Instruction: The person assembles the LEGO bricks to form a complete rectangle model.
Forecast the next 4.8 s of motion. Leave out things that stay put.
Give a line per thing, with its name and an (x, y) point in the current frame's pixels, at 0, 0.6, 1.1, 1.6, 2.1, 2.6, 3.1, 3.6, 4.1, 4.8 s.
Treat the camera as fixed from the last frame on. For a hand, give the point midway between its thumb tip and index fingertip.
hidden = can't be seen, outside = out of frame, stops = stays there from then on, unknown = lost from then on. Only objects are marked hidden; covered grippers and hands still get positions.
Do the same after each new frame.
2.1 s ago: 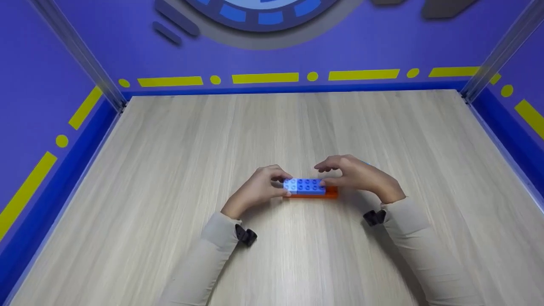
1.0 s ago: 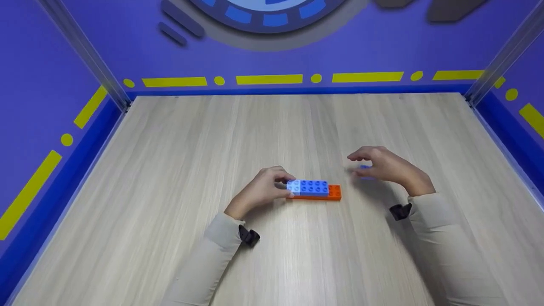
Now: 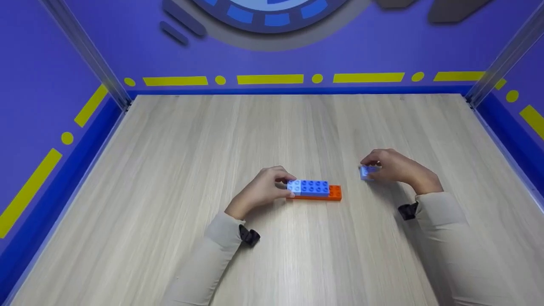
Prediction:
small light blue LEGO brick: (367, 173) (366, 170) (364, 169) (361, 169) (358, 168) (353, 168) (347, 170) (341, 175) (338, 179) (336, 185)
right hand: (368, 173) (365, 173) (364, 172) (363, 170) (360, 169) (356, 170) (348, 174) (343, 178) (339, 183) (337, 188)

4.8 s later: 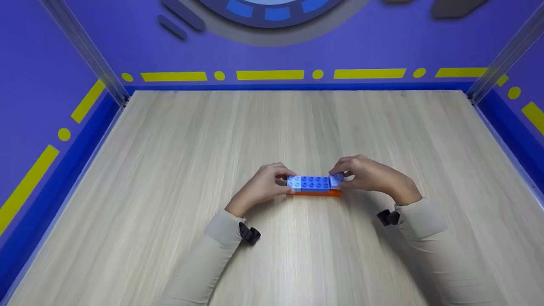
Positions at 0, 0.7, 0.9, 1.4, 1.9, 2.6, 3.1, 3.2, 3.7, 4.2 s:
orange and blue LEGO brick assembly: (314, 186) (314, 186) (314, 186) (314, 186) (314, 186) (314, 186) (314, 186) (313, 187) (315, 179) (313, 165)
small light blue LEGO brick: (337, 182) (336, 183) (336, 183) (335, 183) (334, 183) (335, 184) (335, 184) (335, 184) (336, 176) (334, 161)
left hand: (298, 187) (298, 187) (298, 187) (298, 187) (298, 187) (298, 187) (297, 187) (298, 187) (298, 177) (295, 163)
right hand: (338, 185) (337, 186) (337, 187) (336, 187) (336, 187) (337, 187) (337, 190) (337, 189) (338, 179) (336, 162)

